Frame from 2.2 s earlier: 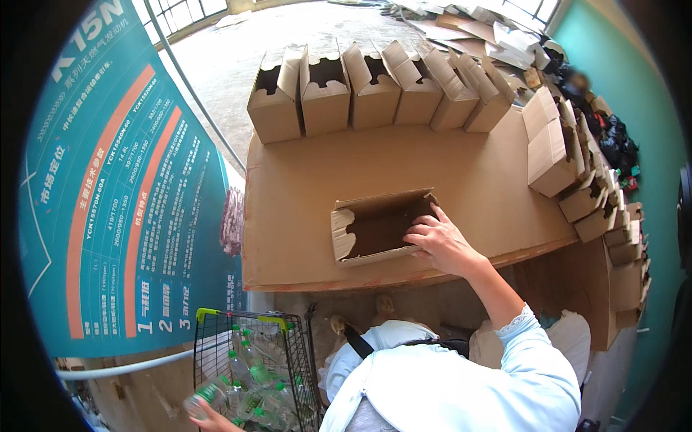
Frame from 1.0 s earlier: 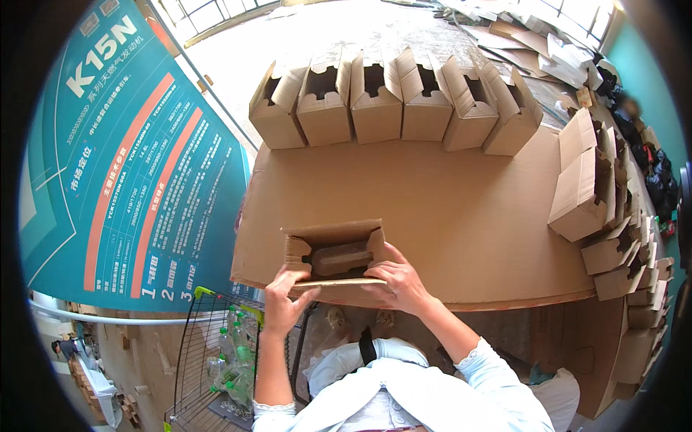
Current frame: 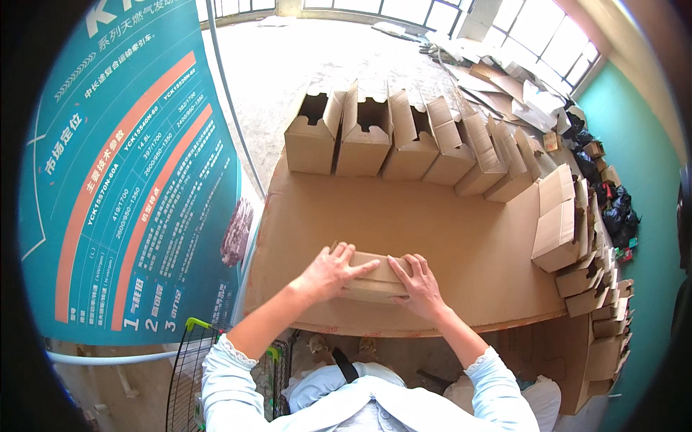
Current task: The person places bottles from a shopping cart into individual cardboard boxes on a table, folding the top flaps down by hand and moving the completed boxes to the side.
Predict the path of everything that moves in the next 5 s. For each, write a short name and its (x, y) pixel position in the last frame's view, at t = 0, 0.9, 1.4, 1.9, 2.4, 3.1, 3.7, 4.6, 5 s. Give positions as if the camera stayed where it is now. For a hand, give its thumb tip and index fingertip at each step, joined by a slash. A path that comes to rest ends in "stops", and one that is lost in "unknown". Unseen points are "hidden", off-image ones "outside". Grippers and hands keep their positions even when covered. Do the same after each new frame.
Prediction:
small cardboard box: (373, 276) (306, 174) stops
large cardboard box: (558, 221) (558, 221) (558, 221) (562, 237) (483, 260) (408, 272) (415, 270) (436, 295) (438, 294)
clear bottle with green cap: hidden hidden hidden hidden hidden (236, 369) (240, 373) (431, 296) (401, 279)
left hand: (344, 288)/(377, 261) (306, 305)/(307, 282) (363, 318)/(363, 296) (405, 331)/(404, 316) (391, 341)/(392, 328) (246, 385)/(239, 381) (253, 380)/(233, 378) (420, 320)/(429, 285) (391, 289)/(390, 280)
right hand: (393, 299)/(388, 258) (330, 188)/(327, 164) (521, 244)/(546, 228) (549, 234)/(552, 234) (492, 295)/(490, 290) (469, 303)/(464, 293) (468, 315)/(475, 310) (468, 326)/(471, 322) (467, 327)/(467, 325)

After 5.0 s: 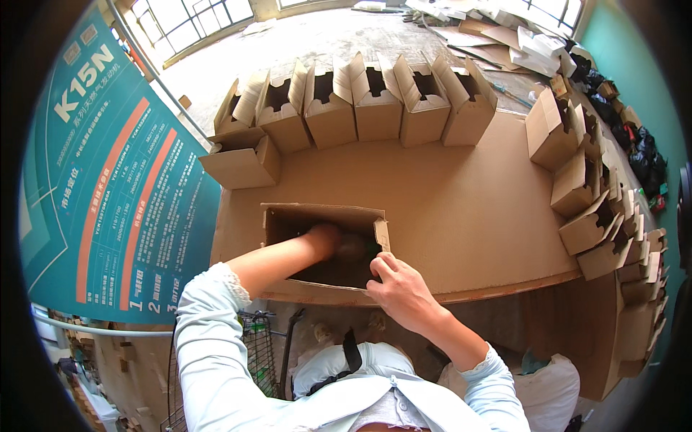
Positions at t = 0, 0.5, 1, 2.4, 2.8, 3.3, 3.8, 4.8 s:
large cardboard box: (324, 252) (328, 244) (350, 241) (355, 239) (335, 242) (323, 241) (331, 234) (316, 241)
clear bottle with green cap: (344, 245) (322, 245) (322, 245) (322, 245) (322, 245) (322, 245) hidden hidden
clear bottle with green cap: hidden hidden (249, 339) (253, 343) (233, 355) (156, 252) (335, 253) (323, 237)
left hand: (329, 256)/(330, 247) (174, 260)/(177, 255) (262, 350)/(254, 350) (268, 345)/(261, 354) (238, 356)/(243, 360) (156, 280)/(170, 225) (315, 273)/(332, 244) (301, 253)/(275, 205)
right hand: (378, 293)/(380, 291) (394, 278)/(395, 272) (406, 269)/(404, 260) (402, 278)/(405, 265) (390, 278)/(390, 269) (377, 281)/(382, 272) (375, 284)/(382, 285) (377, 256)/(389, 199)

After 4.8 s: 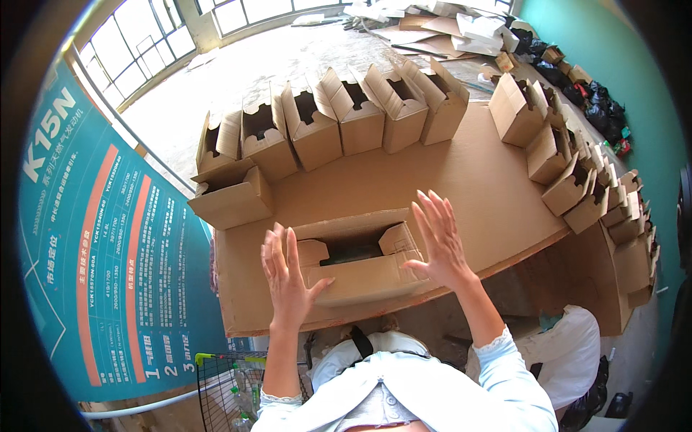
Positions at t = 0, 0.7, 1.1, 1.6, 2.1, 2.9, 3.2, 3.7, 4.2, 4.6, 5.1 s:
large cardboard box: (355, 259) (358, 261) (344, 233) (335, 195) (324, 171) stops
small cardboard box: (567, 189) (567, 189) (567, 189) (567, 189) (567, 189) (571, 187) (548, 198) (390, 251) (362, 283) (363, 277) (360, 275)
clear bottle with green cap: hidden hidden hidden hidden hidden hidden hidden hidden (304, 422) (300, 422) (200, 390)
left hand: (330, 276)/(296, 233) (324, 308)/(332, 245) (333, 286)/(318, 230) (301, 232)/(312, 178) (277, 191)/(290, 154) (302, 229)/(294, 201) (320, 290)/(306, 272) (268, 409)/(256, 406) (313, 418)/(295, 414) (315, 417)/(297, 415) (197, 398)/(179, 395)
right hand: (404, 260)/(413, 204) (398, 291)/(417, 233) (395, 239)/(383, 185) (373, 212)/(383, 164) (346, 183)/(360, 140) (544, 194)/(557, 196) (523, 215)/(525, 205) (413, 273)/(404, 263) (408, 303)/(396, 297) (417, 292)/(415, 289) (415, 290)/(410, 288)

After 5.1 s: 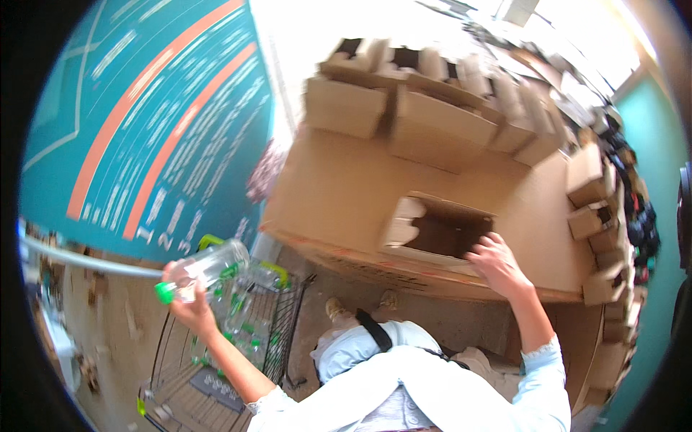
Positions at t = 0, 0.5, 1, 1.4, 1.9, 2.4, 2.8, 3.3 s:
small cardboard box: (438, 230) (461, 233) (460, 228) (440, 229) (431, 234) (351, 156) (342, 136) (332, 131)
clear bottle with green cap: (205, 270) (471, 229) (466, 232) hidden hidden hidden hidden hidden
left hand: (197, 278)/(173, 266) (458, 245)/(470, 216) (459, 240)/(456, 205) (410, 223)/(403, 188) (399, 256)/(428, 208) (319, 166)/(351, 130) (306, 149)/(333, 112) (323, 192)/(324, 157)
right hand: (476, 267)/(474, 263) (472, 264)/(471, 263) (481, 254)/(488, 243) (464, 241)/(486, 210) (450, 264)/(455, 214) (375, 184)/(377, 137) (362, 173)/(368, 136) (575, 232)/(587, 223)

